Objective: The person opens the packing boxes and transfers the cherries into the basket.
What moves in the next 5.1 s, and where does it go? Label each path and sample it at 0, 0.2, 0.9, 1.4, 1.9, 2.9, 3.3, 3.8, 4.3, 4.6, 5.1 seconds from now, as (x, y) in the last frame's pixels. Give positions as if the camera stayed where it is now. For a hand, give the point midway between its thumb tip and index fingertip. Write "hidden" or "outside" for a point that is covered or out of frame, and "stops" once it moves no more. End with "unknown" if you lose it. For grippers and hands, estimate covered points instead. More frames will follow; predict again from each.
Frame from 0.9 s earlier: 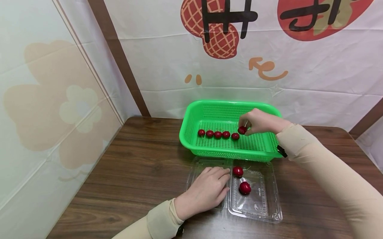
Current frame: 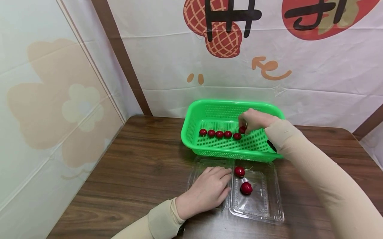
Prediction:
dark red cherry: (242, 130) (244, 131) (245, 134) (244, 135) (243, 136) (246, 138) stops
right hand: (235, 131) (237, 132) (238, 135) (237, 135) (237, 136) (236, 130) (238, 129) (243, 131) (244, 141) (246, 147) (249, 155)

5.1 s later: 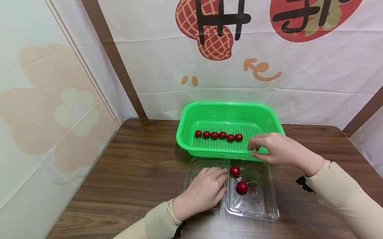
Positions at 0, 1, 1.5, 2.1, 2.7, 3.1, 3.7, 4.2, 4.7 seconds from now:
dark red cherry: (242, 188) (242, 188) (242, 188) (241, 188) (242, 187) (241, 187) (242, 184) (242, 184) (244, 179)
right hand: (242, 154) (237, 176) (235, 184) (233, 190) (233, 189) (232, 187) (232, 186) (232, 186) (234, 181)

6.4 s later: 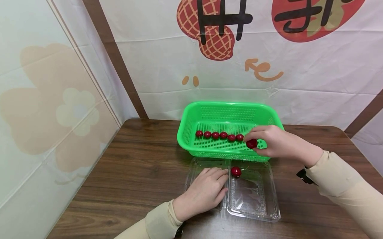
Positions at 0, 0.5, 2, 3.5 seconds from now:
dark red cherry: (251, 143) (248, 134) (241, 128) (245, 133)
right hand: (241, 146) (238, 138) (231, 130) (236, 135)

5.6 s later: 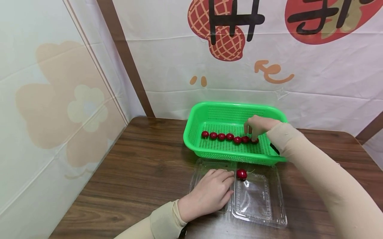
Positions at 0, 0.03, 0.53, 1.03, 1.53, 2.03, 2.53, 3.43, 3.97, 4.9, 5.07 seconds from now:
right hand: (241, 137) (241, 137) (240, 131) (245, 130) (248, 135) (248, 141) (252, 150) (244, 166) (241, 172) (236, 173) (235, 173)

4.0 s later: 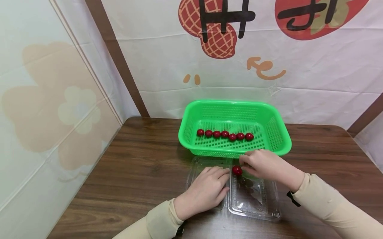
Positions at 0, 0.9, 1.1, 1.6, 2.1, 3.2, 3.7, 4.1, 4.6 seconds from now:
dark red cherry: (237, 171) (236, 170) (236, 170) (237, 170) (238, 172) (241, 171) (242, 171) (244, 170) (248, 166)
right hand: (236, 168) (231, 170) (230, 170) (229, 172) (230, 175) (231, 173) (233, 171) (234, 172) (239, 168)

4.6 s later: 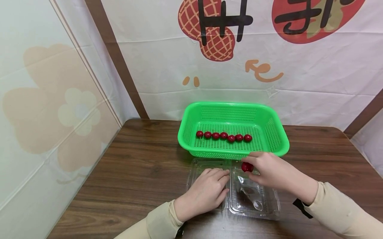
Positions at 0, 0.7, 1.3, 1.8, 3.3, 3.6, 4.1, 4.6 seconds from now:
dark red cherry: (247, 167) (251, 156) (254, 144) (256, 137) (247, 130) (247, 130) (249, 131) (253, 135)
right hand: (238, 169) (241, 158) (244, 146) (245, 139) (241, 131) (240, 132) (244, 133) (245, 134)

